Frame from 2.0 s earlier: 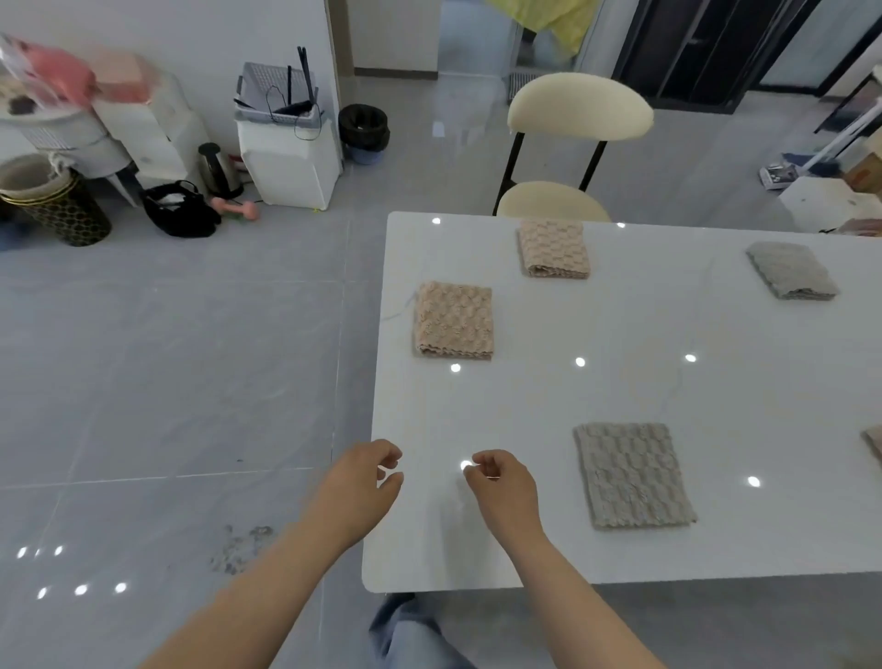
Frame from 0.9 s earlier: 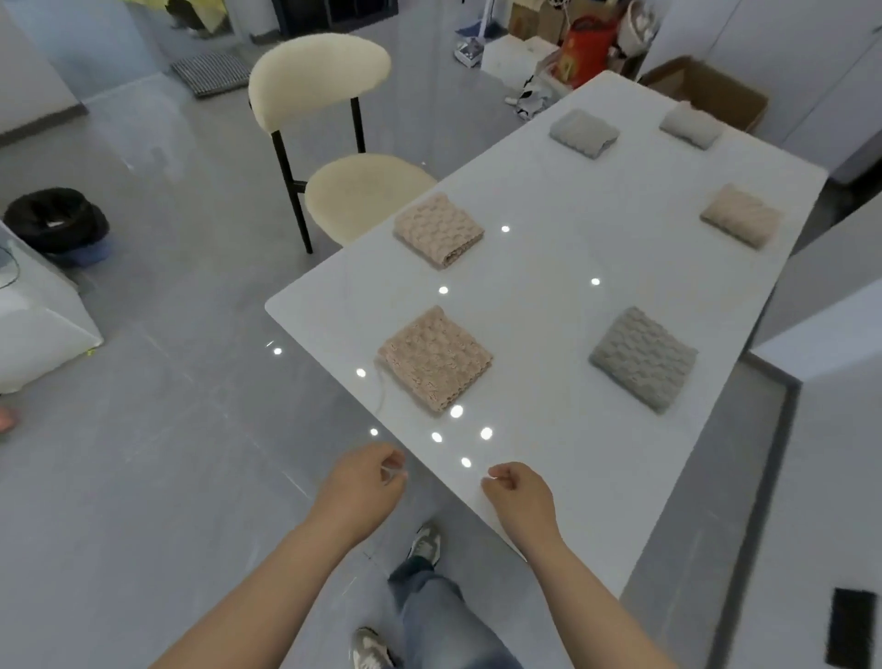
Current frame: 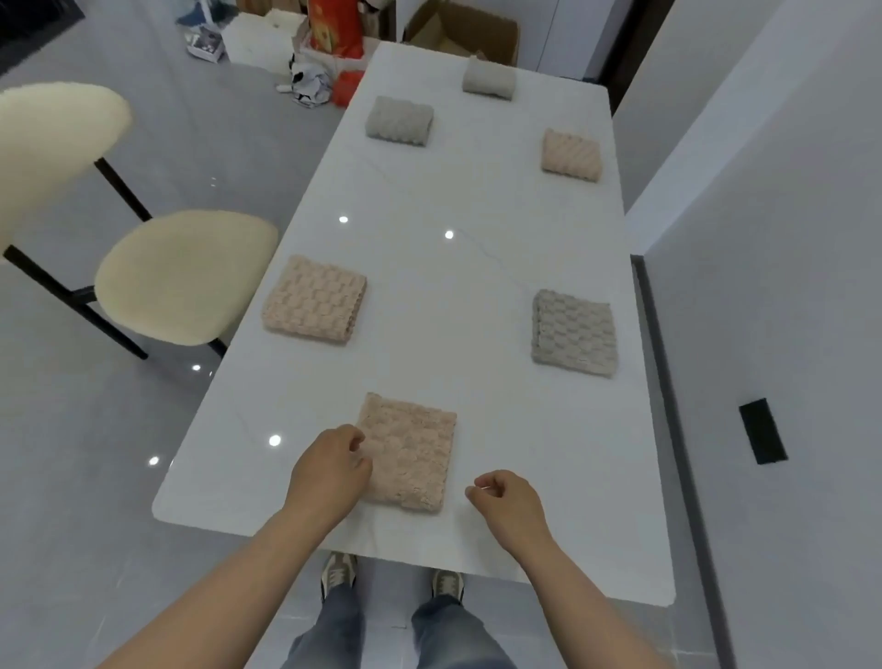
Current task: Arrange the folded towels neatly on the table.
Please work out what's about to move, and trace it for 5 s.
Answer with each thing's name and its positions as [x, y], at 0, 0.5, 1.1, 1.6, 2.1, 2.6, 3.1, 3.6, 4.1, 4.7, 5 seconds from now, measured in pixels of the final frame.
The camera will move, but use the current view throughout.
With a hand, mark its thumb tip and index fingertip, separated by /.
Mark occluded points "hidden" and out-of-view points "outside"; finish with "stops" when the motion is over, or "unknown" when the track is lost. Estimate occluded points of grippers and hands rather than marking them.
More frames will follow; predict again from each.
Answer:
folded beige textured towel: [407, 452] [399, 449] [399, 451] [420, 454] [429, 459] [433, 454] [435, 450] stops
left hand: [363, 447]/[362, 431] [348, 459]/[335, 451] [345, 465]/[341, 468] [368, 468]/[365, 473] [379, 474]/[376, 480] [384, 472]/[383, 475] [387, 468]/[386, 471] [396, 444]/[389, 450] [399, 440]/[394, 442] stops
right hand: [472, 485]/[476, 478] [427, 488]/[448, 481] [426, 489]/[439, 497] [450, 494]/[469, 507] [461, 495]/[471, 505] [467, 490]/[474, 493] [473, 484]/[480, 486] [477, 480]/[488, 486] [477, 475]/[484, 475] [477, 481]/[482, 485] [476, 482]/[482, 486]

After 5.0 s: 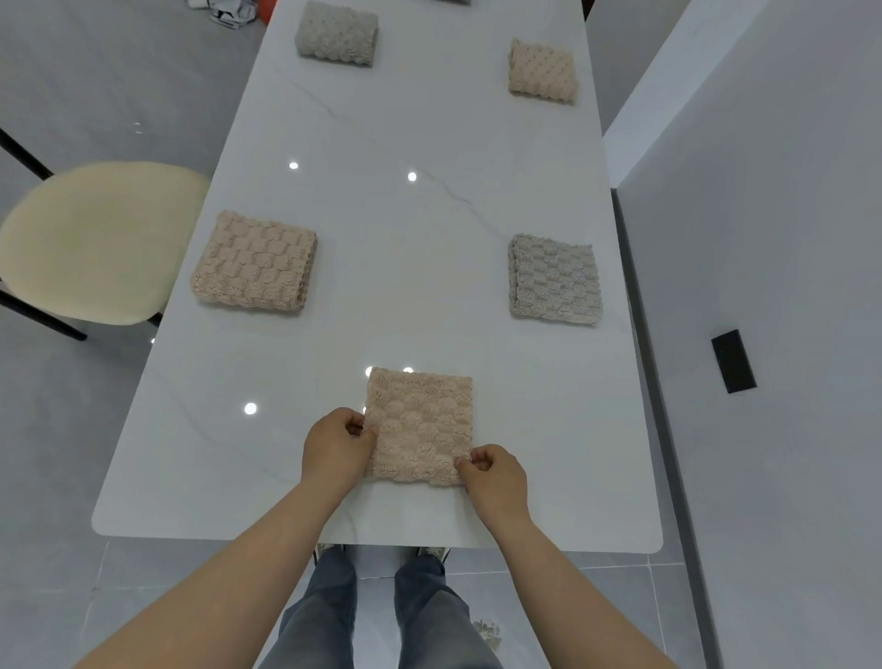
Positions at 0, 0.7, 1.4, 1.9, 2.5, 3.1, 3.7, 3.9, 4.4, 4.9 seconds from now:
left hand: [372, 423]/[366, 423] [347, 439]/[343, 429] [4, 456]/[20, 445] outside/[3, 298] [30, 231]/[39, 233] [165, 227]/[168, 229] [258, 190]/[270, 199] [271, 188]/[280, 194] [259, 212]/[266, 213] [262, 221]/[262, 219]
right hand: [460, 455]/[466, 458] [433, 437]/[434, 423] [137, 459]/[151, 447] [144, 341]/[155, 338] [94, 325]/[101, 329] [191, 315]/[206, 325] [264, 265]/[273, 275] [268, 256]/[280, 266] [253, 282]/[273, 312] [257, 283]/[260, 296]

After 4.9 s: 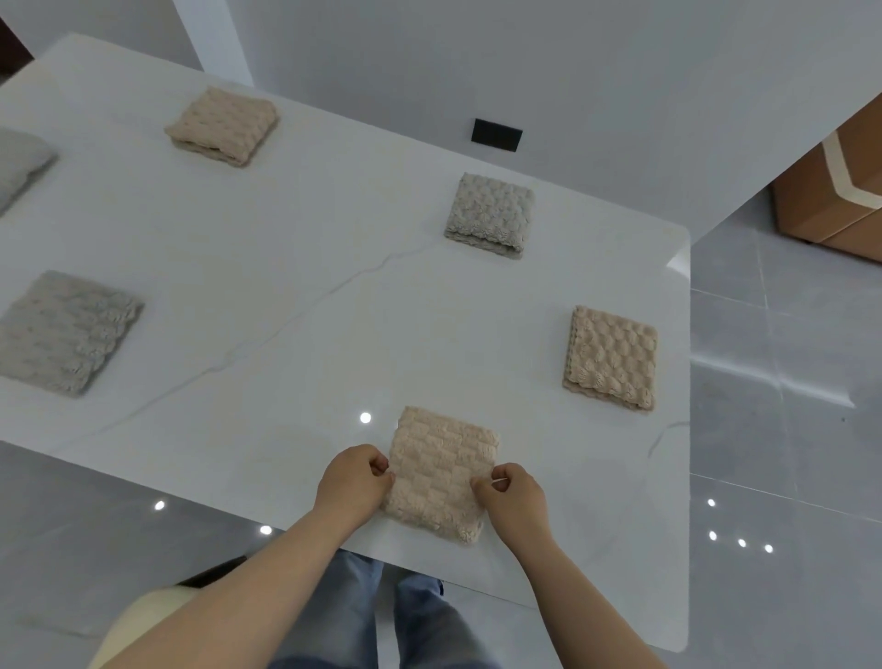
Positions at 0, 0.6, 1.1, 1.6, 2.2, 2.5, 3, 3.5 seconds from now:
folded beige textured towel: [441, 472] [449, 439] [447, 434] [439, 433] [436, 434] [433, 433] stops
left hand: [389, 469]/[388, 469] [397, 433]/[397, 433] [396, 429]/[394, 426] [385, 429]/[384, 426] [382, 431]/[379, 432] [376, 429]/[376, 430] [373, 431]/[373, 431] [372, 453]/[365, 472]
right hand: [478, 478]/[487, 479] [485, 440]/[495, 436] [481, 435]/[492, 428] [471, 437]/[482, 428] [470, 438]/[482, 430] [466, 436]/[478, 428] [465, 438]/[478, 430] [459, 442]/[474, 437]

